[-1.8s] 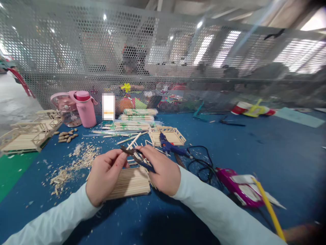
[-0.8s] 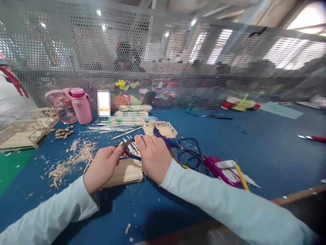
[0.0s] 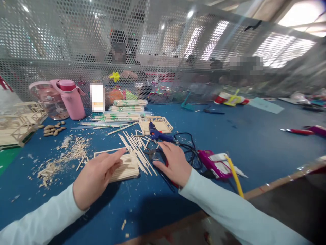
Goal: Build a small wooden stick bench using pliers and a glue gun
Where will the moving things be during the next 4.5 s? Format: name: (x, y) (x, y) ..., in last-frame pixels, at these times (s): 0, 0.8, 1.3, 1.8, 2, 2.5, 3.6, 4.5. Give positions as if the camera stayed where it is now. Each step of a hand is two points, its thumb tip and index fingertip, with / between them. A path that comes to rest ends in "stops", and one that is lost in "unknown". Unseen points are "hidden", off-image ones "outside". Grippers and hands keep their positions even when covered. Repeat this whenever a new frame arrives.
blue-handled cutting pliers: (155, 159) hidden hidden (154, 145) stops
blue hot glue gun: (158, 134) (158, 134) (158, 134) (158, 134) (158, 134) (158, 134) (158, 134) (161, 128)
slatted wooden stick bench: (120, 166) (120, 166) (117, 165) (117, 167) (116, 169) (116, 172) (122, 170) (120, 173)
thin wooden stick: hidden (120, 153) (114, 153) (114, 151) (114, 151) (115, 153) (117, 151) (127, 148)
left hand: (116, 162)/(126, 150) (88, 144)/(88, 143) (97, 153)/(96, 153) (97, 152)/(98, 154) (99, 153)/(98, 154) (99, 155)/(97, 155) (124, 168)/(129, 159) (118, 153)/(123, 152)
right hand: (154, 161)/(157, 145) (138, 149)/(132, 152) (133, 150)/(129, 155) (134, 153)/(126, 156) (136, 150)/(127, 150) (135, 154)/(131, 155) (139, 152)/(134, 153) (160, 131)/(159, 129)

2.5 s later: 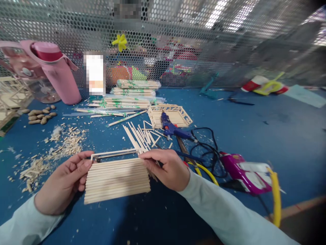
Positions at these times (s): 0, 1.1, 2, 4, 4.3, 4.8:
blue hot glue gun: (171, 127) (171, 127) (177, 120) (169, 139) (120, 146) (114, 150)
slatted wooden stick bench: (118, 178) (125, 177) (120, 177) stops
thin wooden stick: (116, 154) (118, 154) (131, 152) hidden (66, 154) (67, 154)
left hand: (94, 159)/(94, 154) (128, 180)/(135, 166) (120, 158)/(127, 155) unknown
right hand: (144, 159)/(138, 159) (150, 159)/(142, 157) (176, 125)/(173, 122) (175, 143)/(171, 150) (123, 150)/(125, 154) (116, 154)/(123, 160)

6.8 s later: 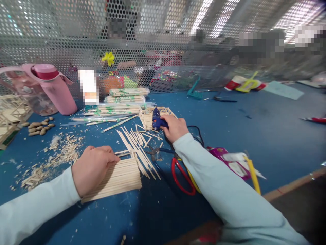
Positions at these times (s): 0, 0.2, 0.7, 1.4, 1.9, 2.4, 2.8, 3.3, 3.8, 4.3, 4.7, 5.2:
slatted wooden stick bench: (115, 178) (115, 178) (115, 178) (106, 176) (115, 173) (114, 172) (112, 179) (112, 179) (115, 183) (114, 186) (119, 179) (116, 179)
thin wooden stick: (120, 156) (113, 158) (113, 158) hidden hidden hidden hidden hidden hidden hidden hidden hidden
left hand: (109, 159)/(121, 167) (102, 151)/(113, 147) (80, 166)/(78, 156) (96, 187)/(72, 160) (132, 190)/(127, 162) (130, 188)/(131, 161) unknown
right hand: (161, 126)/(159, 118) (162, 127)/(158, 119) (135, 163)/(131, 145) (108, 197)/(106, 158) (143, 159)/(139, 160) (150, 147)/(147, 145) (142, 169)/(147, 166) (139, 166)/(148, 174) (136, 177)/(148, 183) (135, 164)/(141, 170) (142, 160)/(145, 159) (141, 153)/(142, 158)

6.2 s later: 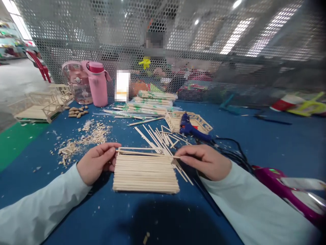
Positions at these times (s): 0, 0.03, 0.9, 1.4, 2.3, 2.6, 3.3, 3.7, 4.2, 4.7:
slatted wooden stick bench: (145, 171) (145, 172) (144, 174) (145, 182) (142, 183) (145, 179) (144, 183) (144, 182) (144, 182) (142, 186)
thin wooden stick: (149, 154) (148, 155) (145, 157) (145, 169) (159, 141) (152, 140) (148, 149) (145, 162) (144, 164) (143, 165)
left hand: (121, 149)/(120, 146) (121, 149)/(121, 147) (122, 153)/(119, 150) (121, 158)/(118, 157) (123, 161)/(117, 156) (121, 160)/(119, 154) (121, 156)/(122, 152) (118, 159)/(121, 154) (119, 160)/(121, 154) (120, 164)/(119, 155)
right hand: (179, 156)/(175, 161) (179, 156)/(175, 161) (175, 156)/(167, 156) (174, 156)/(169, 161) (165, 156)/(169, 164) (165, 154)/(173, 166) (175, 156)/(177, 165) (172, 160)/(175, 169) (172, 161)/(173, 170) (173, 166)/(171, 170)

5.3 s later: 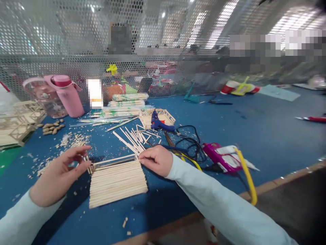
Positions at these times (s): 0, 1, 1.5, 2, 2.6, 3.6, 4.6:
blue-handled cutting pliers: hidden (163, 156) (169, 140) (122, 108) (141, 103) (124, 133) (140, 128)
thin wooden stick: (117, 163) (139, 142) (135, 141) (128, 135) (105, 111) (115, 118) (133, 112)
left hand: (94, 160)/(93, 148) (131, 149)/(129, 153) (121, 147)/(127, 151) (116, 141)/(122, 151) (100, 122)/(106, 131) (107, 131)/(109, 144) (113, 138)/(118, 145)
right hand: (140, 160)/(139, 164) (166, 143)/(166, 141) (175, 145)/(174, 148) (139, 154)/(130, 129) (146, 138)/(126, 113) (134, 145)/(122, 128) (146, 146)/(133, 136)

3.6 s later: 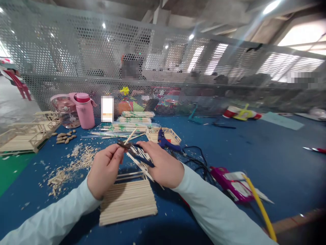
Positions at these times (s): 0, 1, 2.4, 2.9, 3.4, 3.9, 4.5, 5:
blue-handled cutting pliers: (135, 150) (150, 147) (151, 166) stops
thin wooden stick: (130, 136) (145, 131) (125, 176) (124, 175) (124, 175) (123, 176) (129, 175) (157, 160)
left hand: (123, 147)/(123, 160) (130, 155)/(131, 162) (100, 166)/(100, 164) (107, 175)/(107, 175) (108, 176)/(107, 176) (108, 176)/(106, 176) (143, 221)/(140, 182) (142, 217)/(139, 185)
right hand: (144, 163)/(134, 145) (156, 165)/(143, 153) (146, 175)/(144, 180) (145, 175)/(144, 182) (148, 177)/(141, 176) (148, 181)/(144, 180) (146, 182)/(143, 181) (165, 155)/(160, 153)

